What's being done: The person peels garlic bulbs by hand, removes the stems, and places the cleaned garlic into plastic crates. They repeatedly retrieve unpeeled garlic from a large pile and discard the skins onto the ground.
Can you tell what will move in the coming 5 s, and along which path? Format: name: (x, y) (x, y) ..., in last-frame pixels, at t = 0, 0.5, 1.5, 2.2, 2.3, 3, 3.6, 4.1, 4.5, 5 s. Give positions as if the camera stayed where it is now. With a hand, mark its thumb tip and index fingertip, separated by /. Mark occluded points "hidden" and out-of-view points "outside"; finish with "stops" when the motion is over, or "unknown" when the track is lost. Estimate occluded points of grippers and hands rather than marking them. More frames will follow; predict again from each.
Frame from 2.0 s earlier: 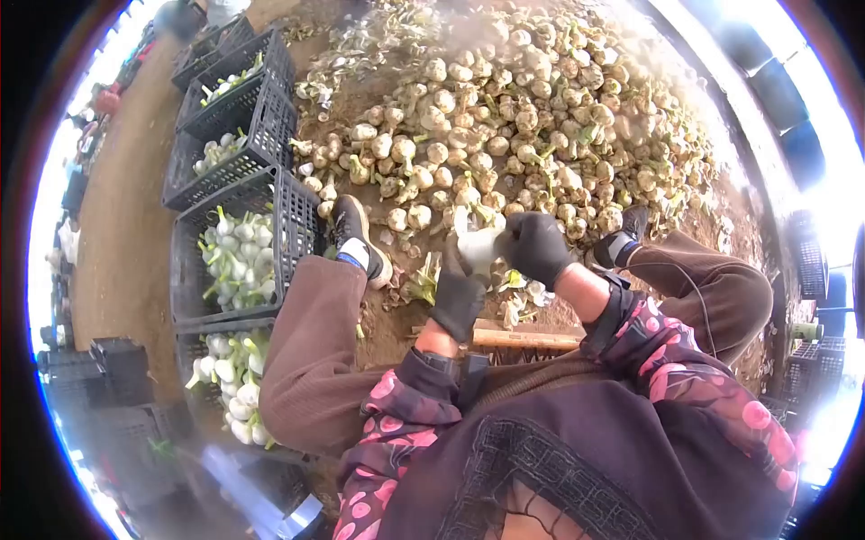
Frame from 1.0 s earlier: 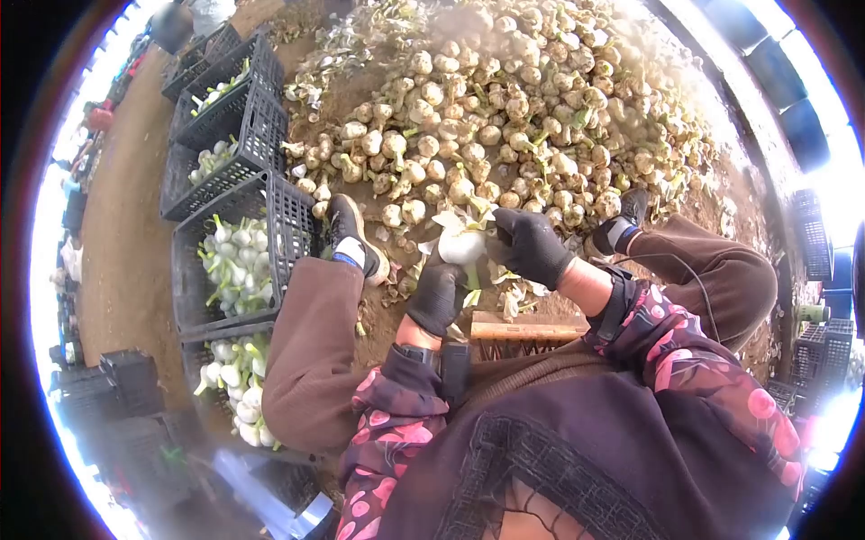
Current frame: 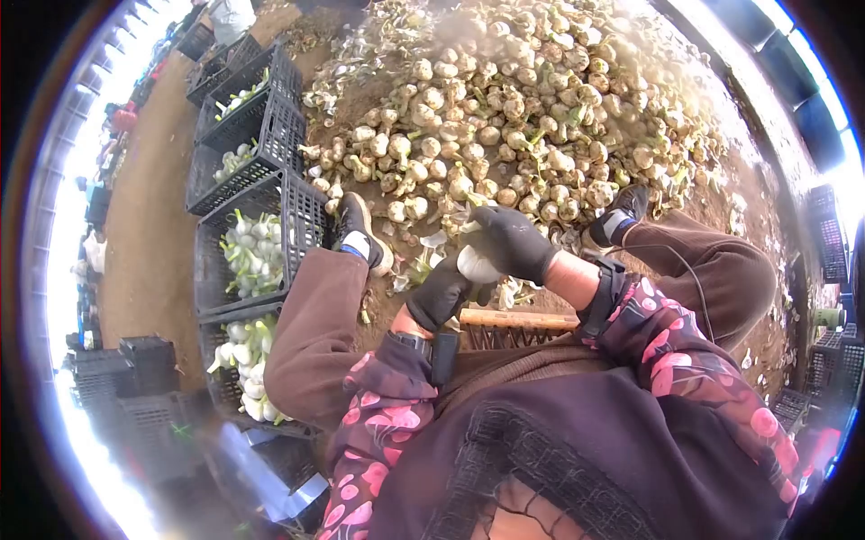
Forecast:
garlic bulb with green stem: hidden hidden hidden hidden hidden (443, 212) (436, 208) (439, 218) (456, 214) (480, 198)
left hand: (479, 287)/(496, 260) (466, 263)/(465, 237) (314, 256)/(308, 248) (421, 228)/(425, 218) (425, 231)/(429, 223) (431, 213)/(432, 212) (417, 214)/(424, 203) (413, 223)/(417, 202) (426, 239)/(425, 207) (447, 242)/(436, 211)
right hand: (463, 238)/(469, 222) (510, 223)/(530, 229) (495, 257)/(517, 251) (552, 128)/(559, 117) (572, 91)/(576, 73) (440, 213)/(445, 195) (439, 234)/(434, 184) (440, 213)/(438, 212) (499, 178)/(450, 200) (514, 161)/(467, 182)

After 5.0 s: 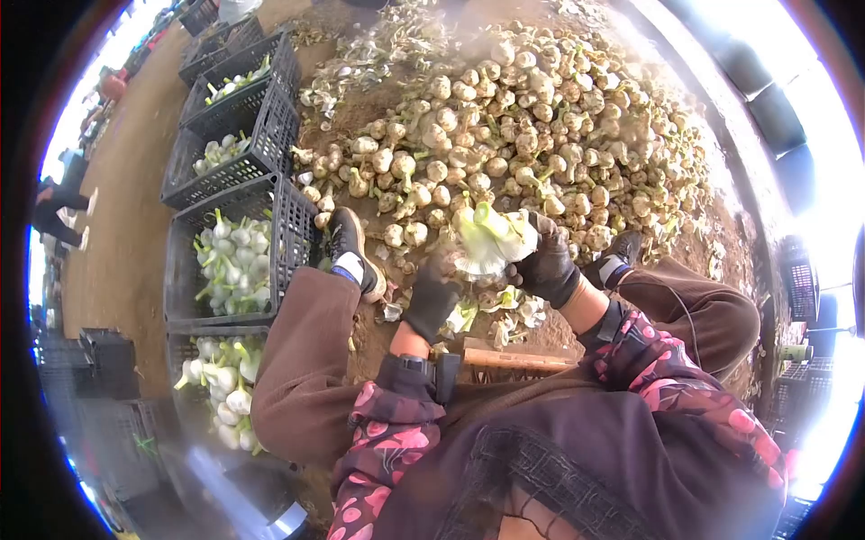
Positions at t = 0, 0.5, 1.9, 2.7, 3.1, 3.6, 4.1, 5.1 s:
garlic bulb with green stem: (506, 240) (476, 272) (451, 247) (445, 255) (445, 258) (479, 261) (484, 287) (221, 309)
left hand: (459, 279)/(450, 245) (447, 274)/(448, 261) (465, 292)/(472, 278) (468, 279)/(464, 260) (467, 285)/(462, 270) (486, 298)/(494, 283) (495, 315)/(503, 293) (258, 280)/(256, 274)
right hand: (554, 212)/(499, 224) (500, 250)/(468, 261) (489, 282)/(483, 261) (472, 255)/(474, 242) (473, 251)/(480, 249) (506, 248)/(492, 240) (503, 240)/(505, 230) (491, 287)/(495, 287)

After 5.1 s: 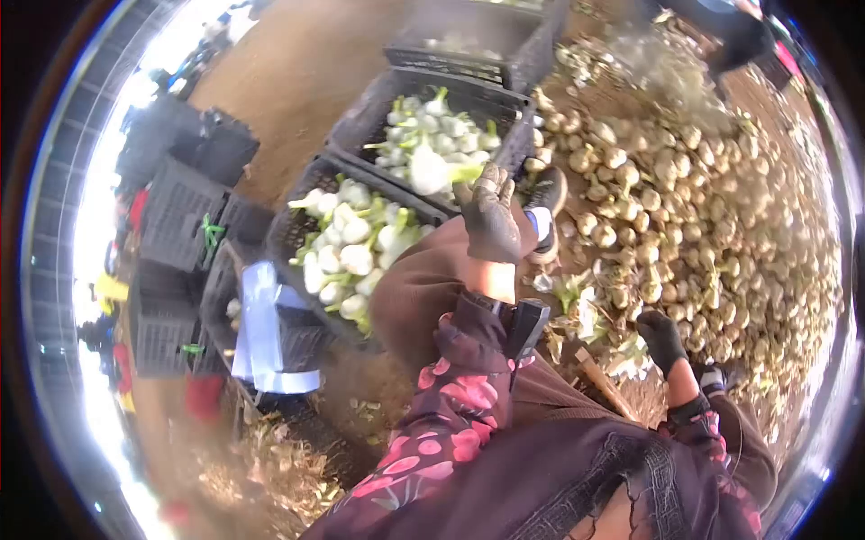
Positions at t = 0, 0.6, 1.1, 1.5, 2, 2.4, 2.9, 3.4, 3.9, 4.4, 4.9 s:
garlic bulb with green stem: hidden hidden (646, 275) (659, 293) (666, 294) (662, 298) (659, 305) (678, 300) (649, 294) (658, 306) (652, 301)
left hand: (489, 175)/(488, 169) (601, 226)/(604, 215) (632, 289)/(646, 257) (647, 294)/(656, 277) (657, 292)/(663, 297) (650, 291)/(652, 293) (646, 304)/(665, 294) (619, 329)/(611, 288) (651, 320)/(645, 273) (641, 327)/(662, 287) (649, 319)/(666, 309)
right hand: (637, 324)/(638, 326) (657, 295)/(660, 298) (659, 289)/(661, 282) (667, 303)/(673, 283) (664, 310)/(674, 278) (652, 316)/(670, 288) (673, 289)/(660, 293) (703, 293)/(686, 284) (653, 310)/(663, 313) (678, 300)/(678, 311) (685, 262)/(679, 257)

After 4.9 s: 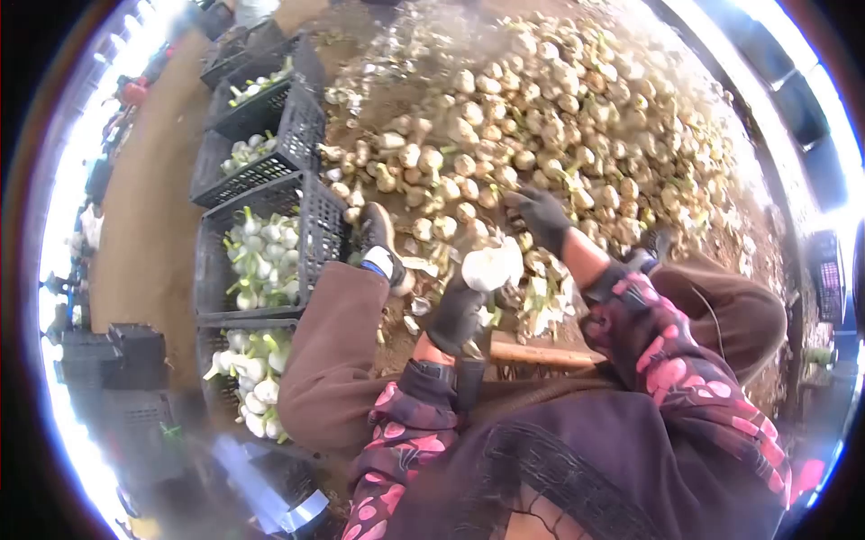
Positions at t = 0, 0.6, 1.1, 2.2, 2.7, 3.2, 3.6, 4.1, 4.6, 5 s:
garlic bulb with green stem: (485, 269) (484, 271) (429, 239) (252, 234) hidden hidden hidden hidden hidden hidden
garlic bulb with green stem: hidden hidden hidden hidden hidden hidden hidden hidden (560, 217) (497, 262)
heap of loose garlic skins: (538, 300) (538, 300) (538, 300) (538, 300) (468, 300) (547, 283) (586, 339) hidden hidden hidden
left hand: (493, 287)/(506, 264) (484, 296)/(503, 268) (431, 259)/(423, 233) (321, 278)/(319, 260) (363, 263)/(357, 244) (382, 251)/(381, 233) (418, 255)/(417, 240) (589, 310)/(594, 280) (527, 247)/(535, 254) (475, 246)/(481, 248)
right hand: (509, 201)/(502, 201) (486, 239)/(487, 235) (492, 226)/(497, 216) (366, 208)/(362, 177) (428, 281)/(422, 247) (519, 323)/(503, 316) (582, 320)/(573, 320) (607, 239)/(614, 223) (553, 232)/(549, 202) (492, 278)/(487, 241)

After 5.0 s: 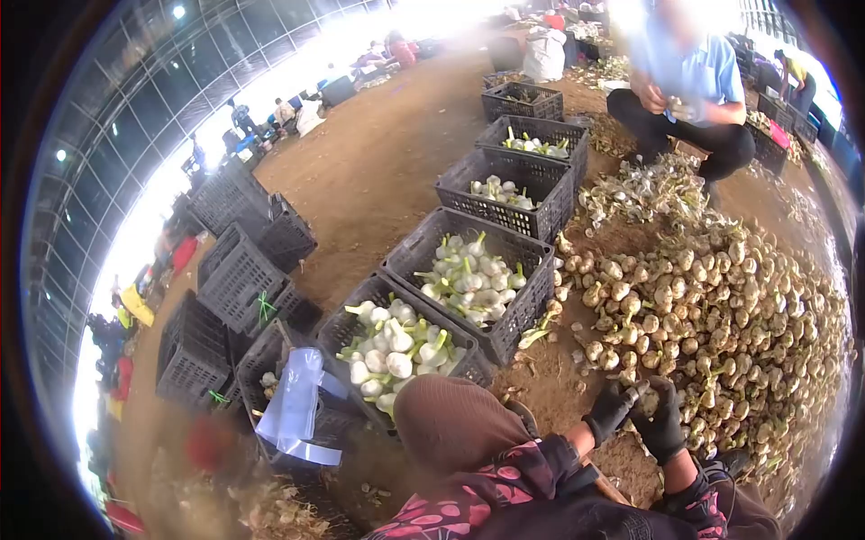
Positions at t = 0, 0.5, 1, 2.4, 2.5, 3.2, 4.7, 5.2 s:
garlic bulb with green stem: (646, 401) (640, 400) (650, 401) (667, 409) (675, 416) (656, 420) (545, 284) hidden
left hand: (640, 382)/(641, 386) (629, 387)/(632, 372) (639, 394)/(648, 398) (656, 428)/(667, 393) (660, 433)/(672, 396) (658, 426)/(661, 383) (606, 374)/(606, 354) (627, 386)/(631, 377)
right hand: (636, 409)/(653, 383) (627, 412)/(652, 379) (675, 386)/(655, 391) (689, 399)/(690, 401) (689, 400)/(691, 404) (673, 414)/(668, 408) (553, 296)/(550, 280) (700, 387)/(713, 377)

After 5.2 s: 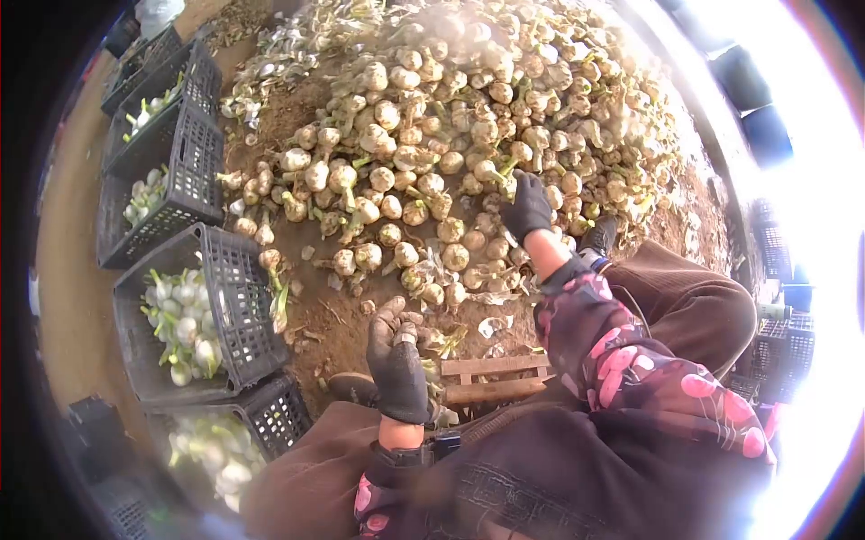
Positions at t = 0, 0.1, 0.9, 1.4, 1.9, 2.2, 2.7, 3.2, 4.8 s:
garlic bulb with green stem: hidden hidden (476, 329) (494, 320) (513, 351) (503, 301) (468, 331) (468, 319) (152, 327)
left hand: (407, 323)/(402, 300) (424, 317)/(423, 295) (454, 314)/(460, 309) (474, 341)/(479, 298) (461, 334)/(457, 322) (493, 334)/(476, 304) (449, 331)/(441, 313) (480, 333)/(454, 293) (406, 325)/(415, 313)
right hand: (503, 205)/(511, 183) (512, 213)/(515, 188) (481, 355)/(473, 299) (517, 288)/(490, 295) (527, 303)/(501, 312) (526, 269)/(500, 270) (511, 369)/(470, 332) (486, 325)/(493, 305) (335, 299)/(330, 266)

